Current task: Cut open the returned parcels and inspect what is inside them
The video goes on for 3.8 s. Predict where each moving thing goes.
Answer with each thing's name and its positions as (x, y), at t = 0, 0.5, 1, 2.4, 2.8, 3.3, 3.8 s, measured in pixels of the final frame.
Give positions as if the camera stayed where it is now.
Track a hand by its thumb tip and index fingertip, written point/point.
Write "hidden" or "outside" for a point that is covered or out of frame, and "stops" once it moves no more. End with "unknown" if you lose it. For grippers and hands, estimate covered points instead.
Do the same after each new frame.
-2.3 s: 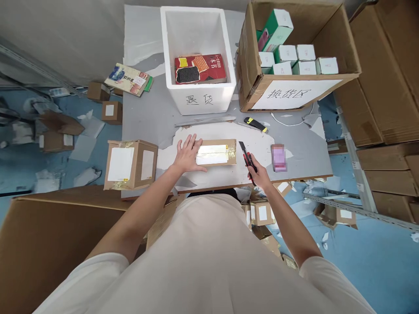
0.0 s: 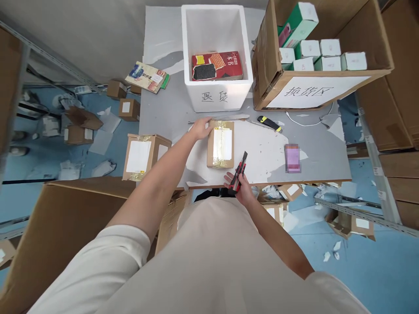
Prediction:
small taped cardboard parcel with white label: (219, 145) (218, 146) (222, 143) (217, 143) (224, 152) (225, 151) (227, 146)
red and black utility knife: (240, 173) (249, 136) (253, 153) (245, 149) (252, 144) (253, 156) (256, 135)
right hand: (240, 171)/(236, 170) (245, 138)/(242, 135) (253, 156)/(253, 144) (240, 154)/(244, 149) (246, 149)/(251, 147) (247, 164)/(252, 160) (250, 141)/(254, 141)

